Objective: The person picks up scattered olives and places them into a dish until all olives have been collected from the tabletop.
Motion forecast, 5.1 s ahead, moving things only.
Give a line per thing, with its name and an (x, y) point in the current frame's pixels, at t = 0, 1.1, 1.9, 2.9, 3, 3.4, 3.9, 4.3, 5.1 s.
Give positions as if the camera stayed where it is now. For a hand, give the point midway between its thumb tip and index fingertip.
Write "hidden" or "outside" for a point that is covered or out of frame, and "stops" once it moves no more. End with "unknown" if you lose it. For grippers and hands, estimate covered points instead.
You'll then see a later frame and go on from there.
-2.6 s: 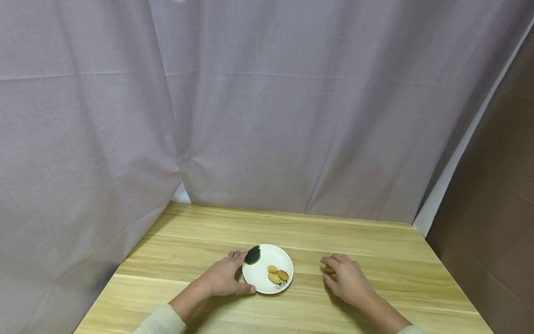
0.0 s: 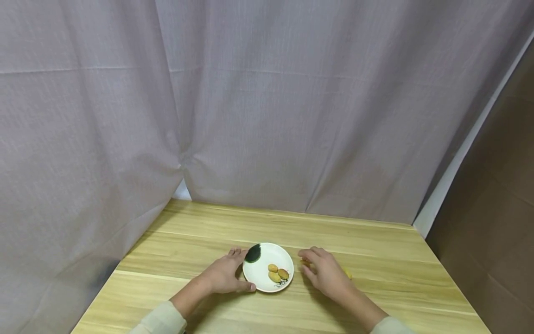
yellow olive: (305, 263) (291, 260) (286, 262) (282, 265) stops
right hand: (308, 259) (293, 257) (289, 259) (288, 260) (288, 260) (288, 261) (290, 261) (296, 261) (310, 259)

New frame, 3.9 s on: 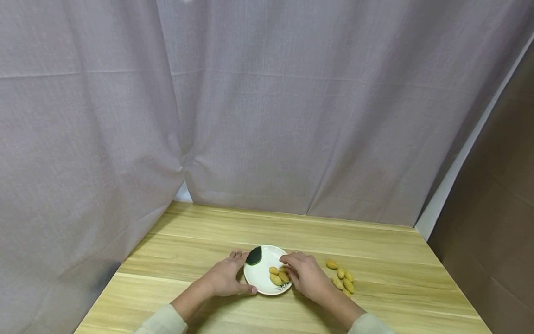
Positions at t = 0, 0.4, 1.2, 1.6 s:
right hand: (292, 264) (298, 264) (311, 261) (318, 259)

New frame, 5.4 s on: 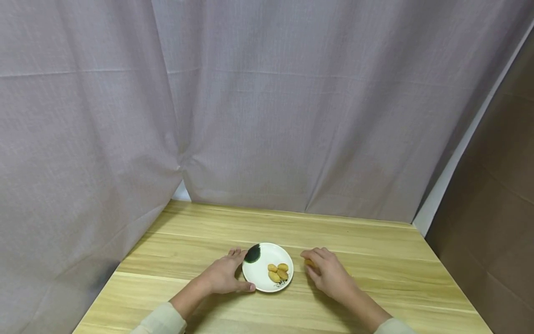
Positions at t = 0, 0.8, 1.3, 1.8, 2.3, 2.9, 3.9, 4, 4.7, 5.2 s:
yellow olive: (310, 263) (299, 265) (292, 267) (283, 272) (274, 277) (268, 280) stops
right hand: (312, 259) (302, 263) (295, 266) (287, 271) (277, 275) (270, 279) (270, 282) (270, 282) (272, 279) (282, 277)

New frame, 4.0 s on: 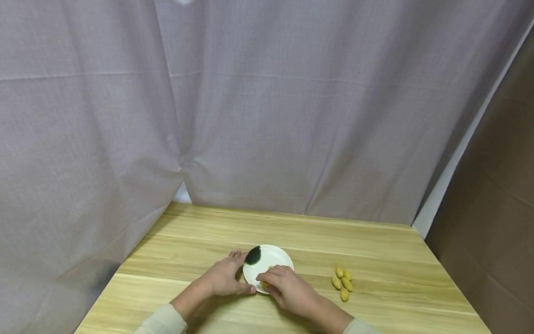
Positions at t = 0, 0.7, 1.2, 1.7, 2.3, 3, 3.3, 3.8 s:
right hand: (270, 283) (273, 280) (282, 278) (295, 274) (310, 271) (320, 273) (324, 273) (329, 273)

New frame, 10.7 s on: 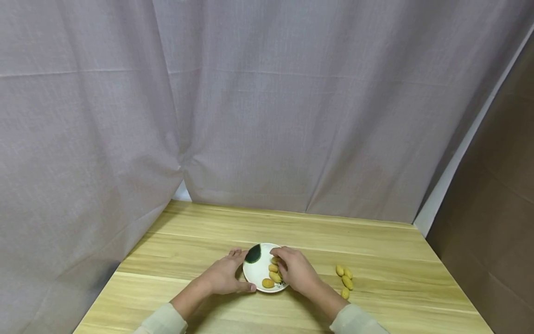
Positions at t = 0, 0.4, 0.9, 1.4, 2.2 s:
right hand: (283, 257) (286, 258) (293, 259) (301, 259) (319, 260)

